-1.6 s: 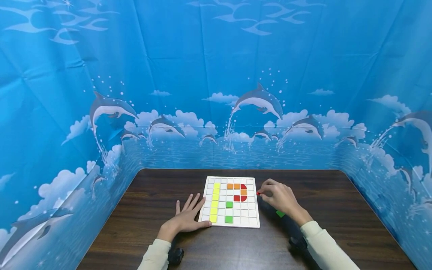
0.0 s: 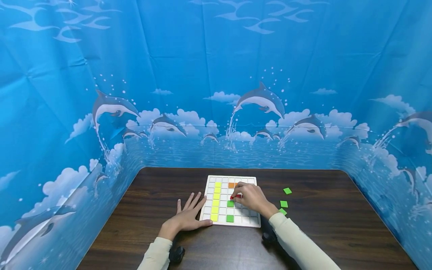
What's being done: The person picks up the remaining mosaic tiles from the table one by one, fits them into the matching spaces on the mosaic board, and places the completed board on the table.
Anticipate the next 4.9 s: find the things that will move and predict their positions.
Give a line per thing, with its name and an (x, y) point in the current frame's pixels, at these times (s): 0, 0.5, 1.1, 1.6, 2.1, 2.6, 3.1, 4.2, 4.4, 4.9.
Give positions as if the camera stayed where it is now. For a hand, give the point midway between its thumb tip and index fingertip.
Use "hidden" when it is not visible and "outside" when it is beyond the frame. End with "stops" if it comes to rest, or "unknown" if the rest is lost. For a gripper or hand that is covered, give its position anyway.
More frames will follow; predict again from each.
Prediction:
right hand: (228, 199) (225, 199) (228, 198) (229, 199) (234, 196) (248, 192) (264, 190) (281, 191) stops

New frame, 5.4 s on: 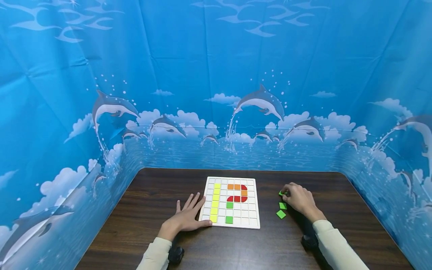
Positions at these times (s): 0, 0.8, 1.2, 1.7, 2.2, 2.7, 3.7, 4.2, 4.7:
green square tile: (281, 194) (273, 193) (269, 192) (263, 193) (257, 195) (249, 199) (231, 210) stops
right hand: (278, 195) (270, 197) (266, 197) (260, 197) (253, 199) (245, 202) (227, 213) (224, 216) (225, 216)

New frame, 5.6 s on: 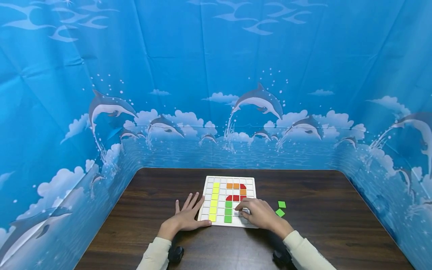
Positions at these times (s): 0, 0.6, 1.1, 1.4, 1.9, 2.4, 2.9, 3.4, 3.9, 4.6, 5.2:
green square tile: (280, 212) (280, 212) (280, 212) (280, 212) (278, 214) (280, 212) (279, 211) (276, 211) (273, 210) (265, 208) (250, 207)
right hand: (233, 213) (253, 210) (270, 208) (275, 213) (272, 216) (275, 217) (276, 215) (274, 214) (270, 213) (261, 212) (246, 212)

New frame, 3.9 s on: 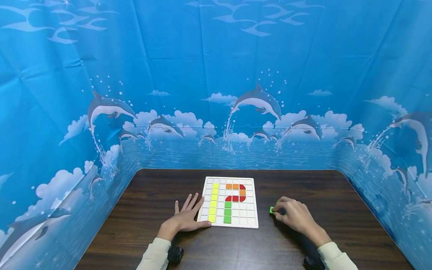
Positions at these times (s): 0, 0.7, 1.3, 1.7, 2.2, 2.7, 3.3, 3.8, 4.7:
green square tile: (272, 210) (264, 208) (249, 208) (240, 212) (235, 215) (235, 219) stops
right hand: (269, 213) (260, 212) (245, 212) (236, 215) (231, 218) (231, 222) (231, 223) (233, 224) (240, 217)

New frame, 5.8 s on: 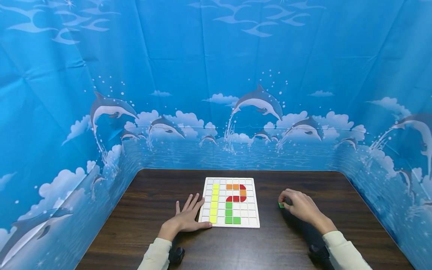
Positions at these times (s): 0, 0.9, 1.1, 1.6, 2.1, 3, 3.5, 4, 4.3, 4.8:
green square tile: (281, 205) (283, 205) (283, 205) (282, 205) (280, 203) (273, 201) (267, 201) (260, 203) (255, 204) (248, 209)
right hand: (276, 204) (280, 208) (280, 208) (280, 208) (277, 206) (271, 206) (265, 206) (258, 207) (252, 209) (246, 213)

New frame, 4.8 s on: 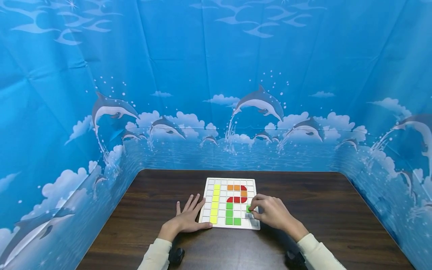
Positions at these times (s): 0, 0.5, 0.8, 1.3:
green square tile: (249, 209) (244, 219) stops
right hand: (246, 213) (241, 222) stops

